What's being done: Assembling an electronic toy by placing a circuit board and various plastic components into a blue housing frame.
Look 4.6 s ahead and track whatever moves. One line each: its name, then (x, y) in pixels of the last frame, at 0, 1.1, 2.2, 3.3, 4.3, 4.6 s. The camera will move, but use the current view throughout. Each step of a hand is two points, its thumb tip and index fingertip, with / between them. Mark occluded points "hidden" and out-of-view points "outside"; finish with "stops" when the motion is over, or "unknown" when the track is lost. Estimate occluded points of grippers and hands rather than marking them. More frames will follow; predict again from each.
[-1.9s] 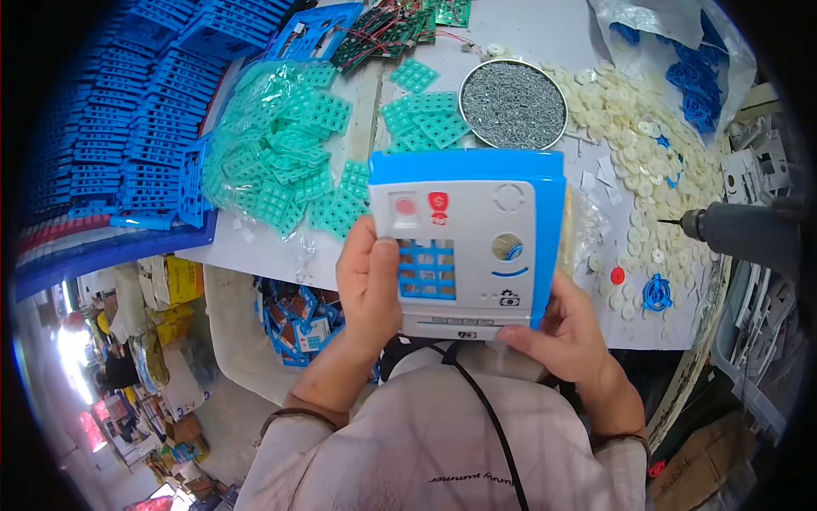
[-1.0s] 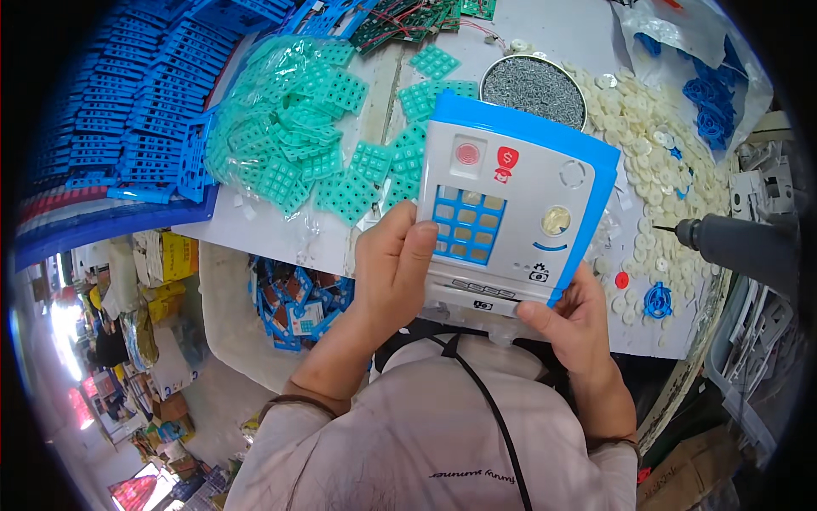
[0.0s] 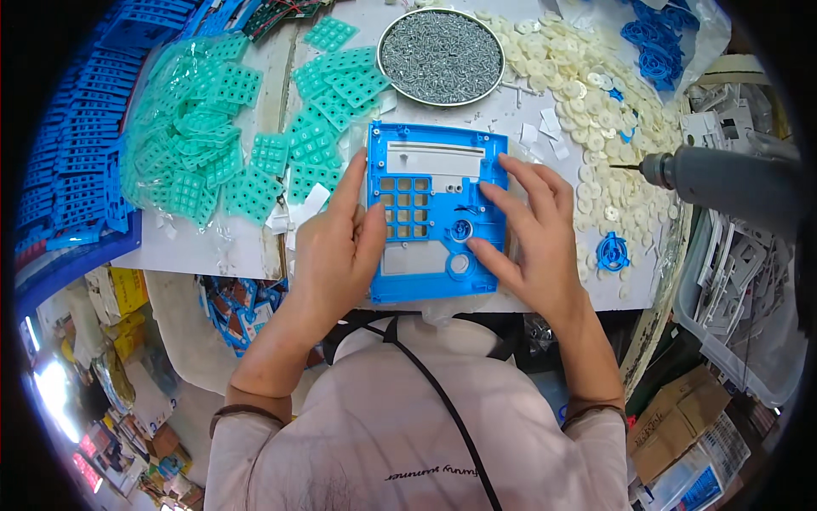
white plastic gear: hidden (591, 120) (457, 231) (459, 228) hidden hidden
gray electric screwdriver: (725, 181) (725, 181) (725, 181) (725, 181) (661, 327) (657, 328)
left hand: (376, 211)/(355, 154) (425, 290)/(438, 260) (433, 288)/(445, 250) (426, 135)/(424, 120) (461, 261)/(468, 255) (467, 264)/(466, 239)
right hand: (480, 241)/(492, 189) (589, 122)/(595, 117) (469, 239)/(479, 242) (520, 260)/(548, 255) (592, 404)/(637, 306) (578, 386)/(618, 289)

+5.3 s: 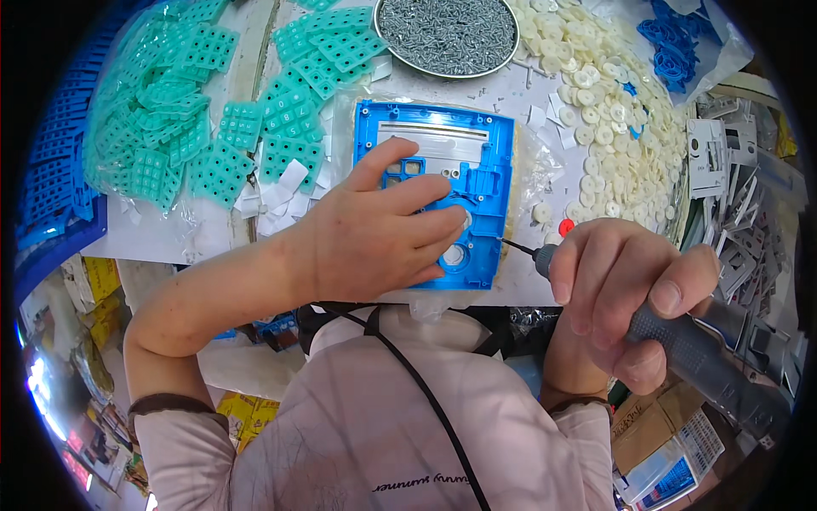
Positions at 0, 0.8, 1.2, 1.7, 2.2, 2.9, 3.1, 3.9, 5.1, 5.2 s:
white plastic gear: (462, 218) (461, 218) (461, 217) (463, 218) (462, 218) hidden hidden (436, 228) hidden hidden
gray electric screwdriver: (677, 339) (667, 332) (669, 322) (665, 324) (658, 318) (622, 325) (676, 284) (767, 234) stops
green rubber keypad: (240, 124) (240, 124) (240, 124) (240, 124) (240, 124) (240, 124) (240, 124) (289, 159) (379, 192) (378, 192)
left hand: (426, 273)/(453, 230) (437, 280)/(453, 234) (434, 275)/(448, 236) (427, 271)/(446, 233) (438, 255)/(430, 253) (431, 265)/(435, 257) (424, 271)/(447, 247) (264, 165)/(261, 120) (362, 249)/(375, 226) (361, 248)/(373, 224)
right hand: (626, 386)/(668, 295) (603, 377)/(646, 281) (616, 362)/(657, 268) (608, 362)/(653, 267) (572, 349)/(607, 246) (464, 288)/(489, 260) (581, 311)/(587, 207) (567, 225)/(610, 151) (400, 294)/(391, 195) (397, 302)/(391, 198)

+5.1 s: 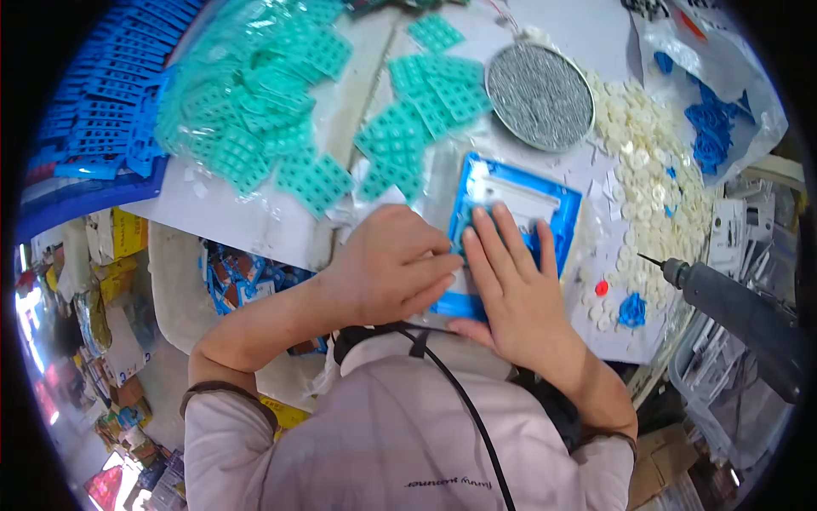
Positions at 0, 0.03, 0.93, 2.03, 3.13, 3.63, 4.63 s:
brown circuit board with wires: hidden hidden outside (394, 155) (373, 178) (501, 326) (490, 243)
left hand: (440, 278)/(460, 261) (440, 277)/(460, 259) outside (307, 146)/(357, 129) (327, 202)/(344, 135) (452, 328)/(483, 299) (441, 369)/(444, 268)
right hand: (458, 323)/(473, 237) (453, 329)/(470, 239) (451, 320)/(467, 239) (433, 227)/(434, 191) (415, 299)/(410, 286) (532, 363)/(530, 338) (501, 235)/(498, 212)

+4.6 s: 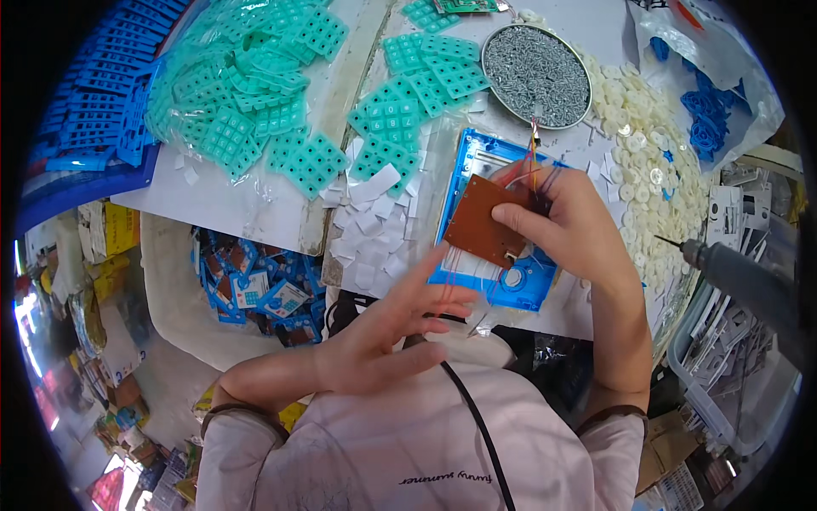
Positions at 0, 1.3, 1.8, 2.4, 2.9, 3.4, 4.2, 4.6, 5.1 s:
gray electric screwdriver: (751, 287) (751, 287) (751, 287) (751, 287) (704, 259) (656, 347) (631, 355) (659, 322) (716, 337)
left hand: (440, 352)/(442, 247) (515, 80)/(508, 73) (533, 53)/(512, 52) (461, 257)/(470, 247) (461, 272)/(469, 260) (462, 273)/(468, 258) (463, 293)/(483, 196) (460, 274)/(501, 226) (519, 62)/(513, 64)
right hand: (500, 214)/(496, 191) (472, 296)/(484, 237) (471, 293)/(481, 234) (514, 304)/(506, 249) (703, 288)/(695, 218) (565, 388)/(578, 328) (491, 328)/(516, 310) (552, 348)/(565, 303) (684, 375)/(687, 310)

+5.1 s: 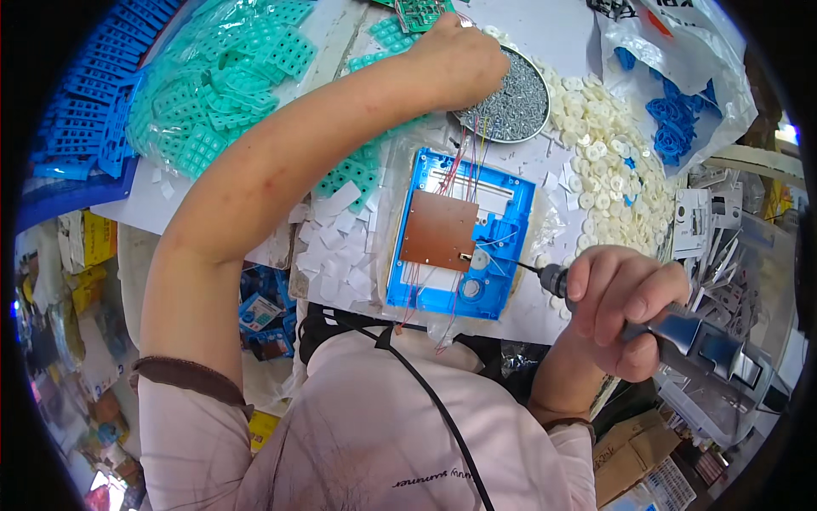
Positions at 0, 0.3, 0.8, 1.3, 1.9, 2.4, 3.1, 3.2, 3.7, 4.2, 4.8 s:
gray electric screwdriver: (677, 335) (675, 324) (663, 364) (667, 315) (621, 291) (634, 313) (593, 245) (584, 243) (620, 240) (692, 252) (692, 252)
small white tape piece: hidden hidden hidden hidden hidden hidden hidden hidden hidden (538, 320) (411, 275)
left hand: (481, 78)/(476, 80) (502, 100)/(496, 95) (460, 286)/(472, 279) (500, 124)/(498, 105) (491, 81)/(470, 80) (438, 245)/(442, 239) (411, 278)/(413, 256) (414, 275)/(409, 259) (393, 295)/(418, 285) (398, 324)/(396, 299) (385, 283)/(401, 270)
right hand: (637, 372)/(637, 310) (642, 364)/(646, 301) (619, 428)/(629, 373) (633, 349)/(630, 286) (491, 262)/(515, 241) (586, 366)/(591, 295) (447, 246)/(467, 204) (426, 236)/(448, 203) (559, 235)/(537, 141) (517, 318)/(549, 292) (427, 276)/(434, 267)

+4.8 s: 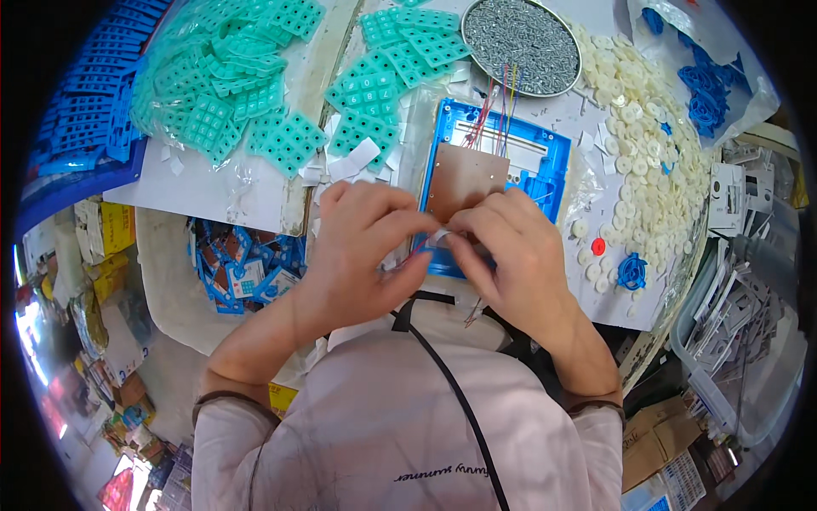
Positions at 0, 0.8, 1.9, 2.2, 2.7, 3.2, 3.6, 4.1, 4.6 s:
small white tape piece: (437, 239) (446, 231) (446, 227) (440, 229) (444, 224) (444, 228) (441, 224) (443, 228) (465, 240)
left hand: (408, 248)/(426, 233) (425, 232)/(428, 230) (421, 226)/(434, 223) (420, 228)/(429, 220) (422, 227)/(428, 222) (423, 228)/(429, 227) (415, 228)/(426, 221) (421, 228)/(420, 228) (446, 243)/(456, 236)
right hand: (454, 240)/(462, 230) (459, 234)/(467, 229) (459, 233)/(467, 228) (459, 231)/(469, 227) (460, 230)/(468, 227) (458, 234)/(466, 228) (460, 231)/(468, 225) (459, 231)/(468, 224) (473, 258)/(479, 242)

